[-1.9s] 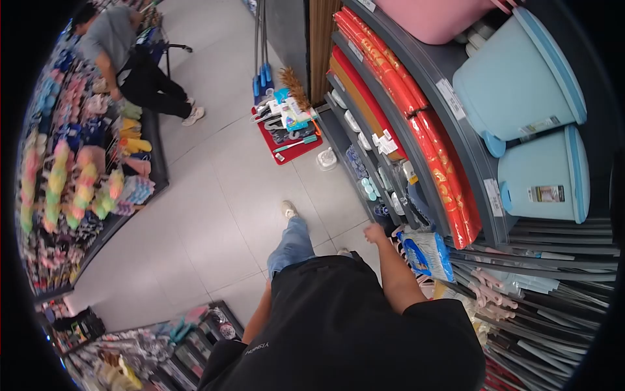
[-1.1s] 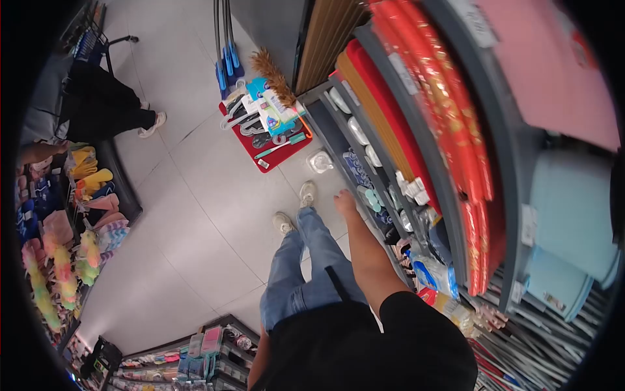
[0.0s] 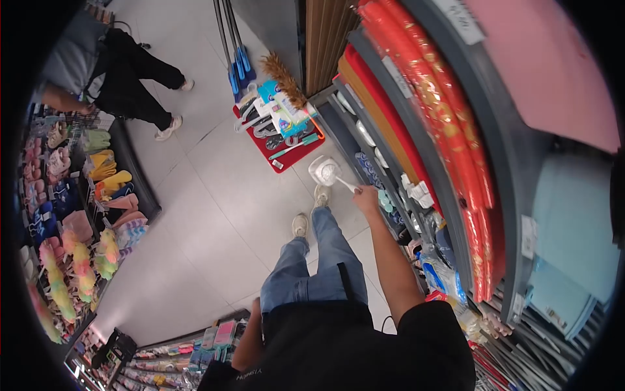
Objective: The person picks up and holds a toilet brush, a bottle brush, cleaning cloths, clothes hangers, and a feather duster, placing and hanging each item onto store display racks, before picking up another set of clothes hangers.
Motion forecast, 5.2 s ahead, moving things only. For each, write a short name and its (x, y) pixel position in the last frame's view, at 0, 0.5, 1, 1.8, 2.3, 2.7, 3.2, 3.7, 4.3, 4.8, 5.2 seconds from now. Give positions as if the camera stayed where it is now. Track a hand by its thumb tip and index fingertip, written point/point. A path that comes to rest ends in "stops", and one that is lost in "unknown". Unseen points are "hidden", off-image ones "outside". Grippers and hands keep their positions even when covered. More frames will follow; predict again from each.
white toilet brush with holder: (330, 174) (312, 224) (374, 308) (407, 368) (415, 375) (426, 372) (427, 381) outside outside outside outside
right hand: (356, 188)/(359, 186) (407, 329)/(401, 320) outside/(426, 386) outside outside outside outside outside outside outside outside

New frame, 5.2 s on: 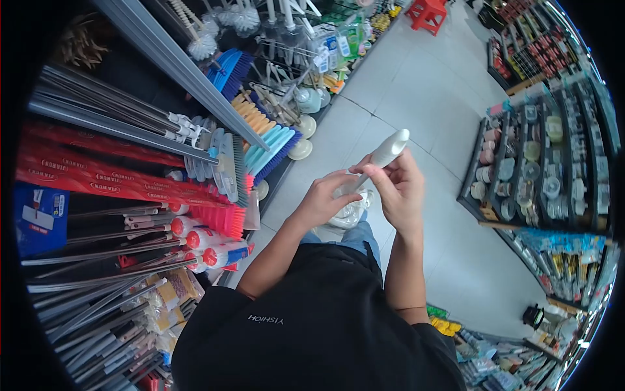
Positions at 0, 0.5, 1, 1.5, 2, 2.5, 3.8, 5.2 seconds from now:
white toilet brush with holder: (355, 191) (363, 138) (350, 117) (331, 101) (340, 99) (329, 101) (319, 88) (314, 117)
left hand: (359, 198)/(356, 180) (380, 129)/(373, 116) (357, 108)/(347, 96) (302, 153)/(293, 150) (324, 170)/(317, 172) (334, 113)/(325, 115) (299, 90)/(293, 82) (303, 95)/(294, 84)
right hand: (367, 167)/(374, 155) (397, 98)/(394, 87) (360, 69)/(357, 62) (330, 68)/(330, 67) (321, 77)/(323, 74) (313, 84)/(314, 81) (302, 84)/(302, 85) (288, 82)/(288, 82)

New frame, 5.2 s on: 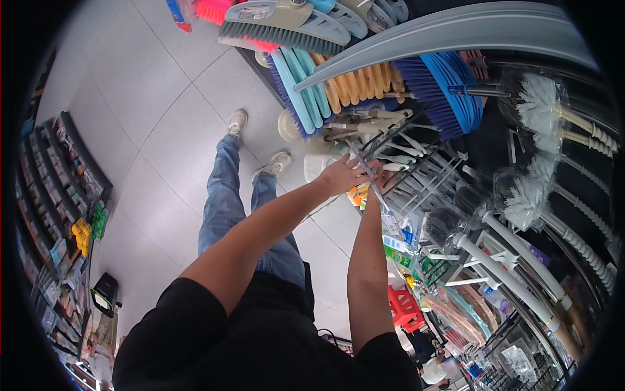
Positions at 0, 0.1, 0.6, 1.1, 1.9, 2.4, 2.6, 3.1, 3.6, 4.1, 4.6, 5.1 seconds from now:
white toilet brush with holder: (322, 166) (321, 164) (329, 160) (332, 163) (330, 156) (329, 157) (329, 156) (331, 148) (331, 148) (331, 148) hidden hidden
left hand: (351, 180)/(375, 177) (352, 179)/(375, 176) (321, 176)/(342, 162) (221, 190)/(226, 179) (197, 208)/(197, 199) (188, 220)/(187, 212) (187, 230)/(185, 222) (168, 231)/(167, 224) (134, 215)/(134, 209) (95, 165)/(98, 164) (75, 142)/(78, 149) (58, 103)/(61, 108)
right hand: (383, 164)/(384, 163) (384, 161)/(385, 160) (379, 162)/(382, 164) (371, 167)/(377, 166) (367, 170)/(377, 168) (362, 172)/(367, 170) (361, 176)/(366, 172) (309, 205)/(313, 199) (224, 163)/(227, 161) (162, 104)/(168, 104) (134, 21)/(140, 22) (102, 7)/(106, 5)

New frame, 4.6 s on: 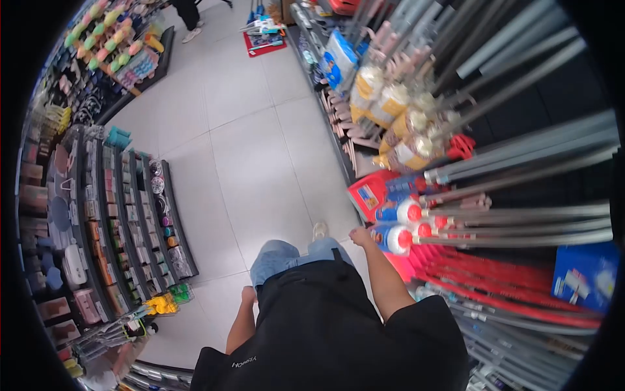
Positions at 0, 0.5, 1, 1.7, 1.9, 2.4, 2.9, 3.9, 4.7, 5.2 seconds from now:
teal and white bottle brush: (267, 46) (267, 46) (267, 46) (267, 46) (267, 46) (267, 46) (267, 46) (266, 46) outside outside
left hand: (255, 287)/(254, 292) (220, 217)/(220, 222) (190, 122)/(189, 126) (186, 90)/(186, 94) (180, 73)/(179, 78) (192, 26)/(189, 30) (204, 15)/(204, 16) (220, 12)/(220, 12) outside/(232, 2) outside
right hand: (350, 234)/(351, 237) (302, 160)/(305, 160) (285, 121)/(287, 127) (253, 32)/(255, 35) (245, 30)/(247, 32) (248, 37)/(248, 39) (249, 19)/(248, 22) (258, 45)/(262, 45) outside outside

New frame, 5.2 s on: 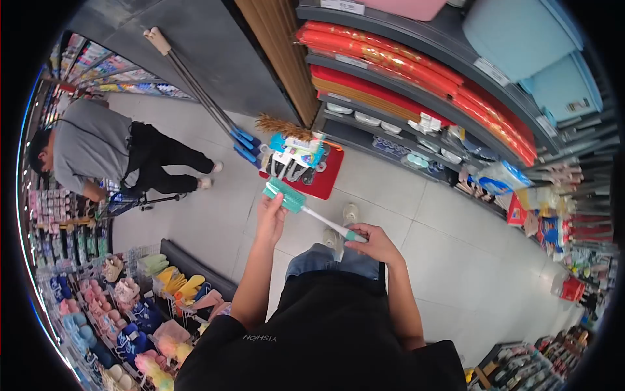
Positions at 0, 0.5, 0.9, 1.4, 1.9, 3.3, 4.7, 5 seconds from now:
teal and white bottle brush: (314, 214) (369, 262) (446, 302) (516, 323) (532, 318) (571, 309) (580, 309) (579, 310)
left hand: (277, 194)/(279, 185) (298, 229)/(308, 218) (391, 279)/(399, 271) (503, 297)/(496, 308) (535, 278)/(530, 291) (579, 285)/(577, 286) (588, 286)/(585, 290) (585, 293)/(582, 294)
right hand: (349, 243)/(349, 230) (424, 290)/(427, 278) (488, 315)/(487, 311) (529, 336)/(529, 328) (536, 336)/(532, 334) (568, 320)/(570, 316) (577, 321)/(577, 318) (577, 320)/(577, 317)

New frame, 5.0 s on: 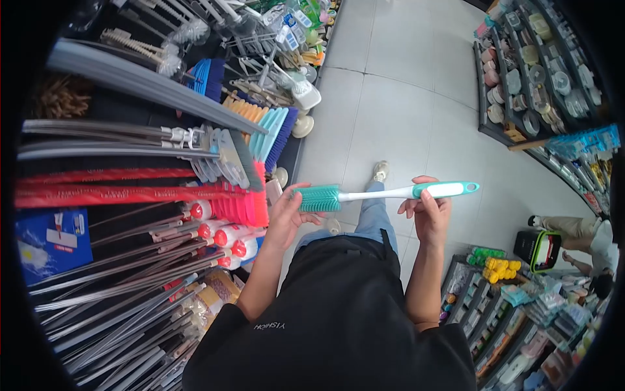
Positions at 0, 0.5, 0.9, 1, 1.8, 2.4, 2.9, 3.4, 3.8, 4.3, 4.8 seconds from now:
teal and white bottle brush: (379, 195) (436, 38) (430, 7) outside outside outside outside outside outside outside outside
left hand: (295, 193)/(310, 186) (392, 45)/(371, 33) (370, 1)/(379, 12) outside/(379, 6) outside outside outside outside outside outside outside
right hand: (428, 188)/(415, 179) (472, 37)/(459, 36) (470, 9)/(458, 7) outside outside outside outside outside outside outside outside

